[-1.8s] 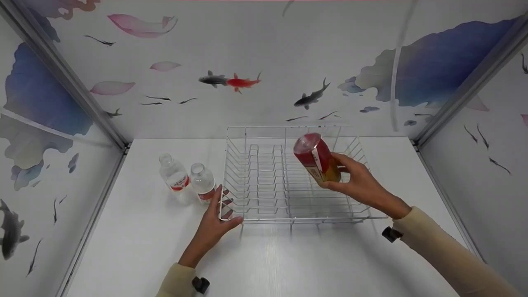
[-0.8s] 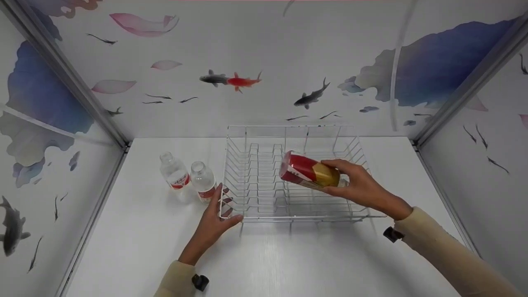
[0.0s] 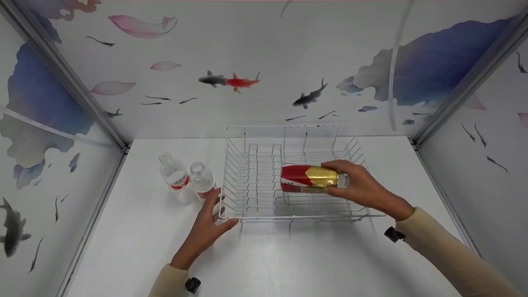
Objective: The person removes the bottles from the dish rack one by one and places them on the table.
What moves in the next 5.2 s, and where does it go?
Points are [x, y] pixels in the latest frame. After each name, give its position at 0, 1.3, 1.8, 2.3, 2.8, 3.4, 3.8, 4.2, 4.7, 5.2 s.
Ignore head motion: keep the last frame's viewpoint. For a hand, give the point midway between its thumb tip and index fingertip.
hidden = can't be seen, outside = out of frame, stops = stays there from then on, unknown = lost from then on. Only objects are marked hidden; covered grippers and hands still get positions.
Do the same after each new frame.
plastic bottle with red and gold label: [312, 179] [309, 190] [307, 193] [304, 196] [302, 197] [300, 200] [296, 204] stops
left hand: [235, 202] [246, 205] [262, 203] [271, 204] [277, 203] [288, 204] [293, 206] [294, 208] [292, 210] [291, 212]
right hand: [325, 180] [323, 190] [322, 192] [319, 195] [317, 197] [314, 201] [310, 206] stops

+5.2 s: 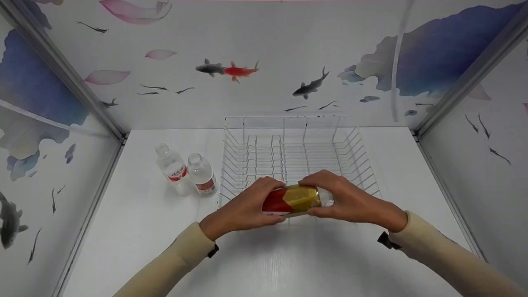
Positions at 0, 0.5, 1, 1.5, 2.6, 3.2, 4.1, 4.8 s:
plastic bottle with red and gold label: [293, 200] [291, 200] [285, 201] [271, 196] [227, 188] [211, 188] [201, 196] [195, 199]
left hand: [290, 204] [286, 204] [280, 203] [266, 203] [228, 196] [216, 196] [207, 203] [202, 205]
right hand: [306, 200] [304, 202] [305, 199] [314, 188] [334, 174] [339, 169] [344, 166] [343, 166]

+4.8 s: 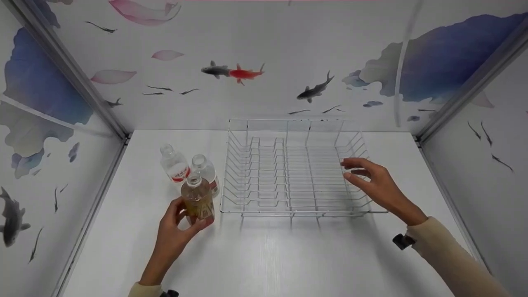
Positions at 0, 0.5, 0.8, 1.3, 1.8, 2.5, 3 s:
left hand: [205, 206] [200, 208] [198, 208] stops

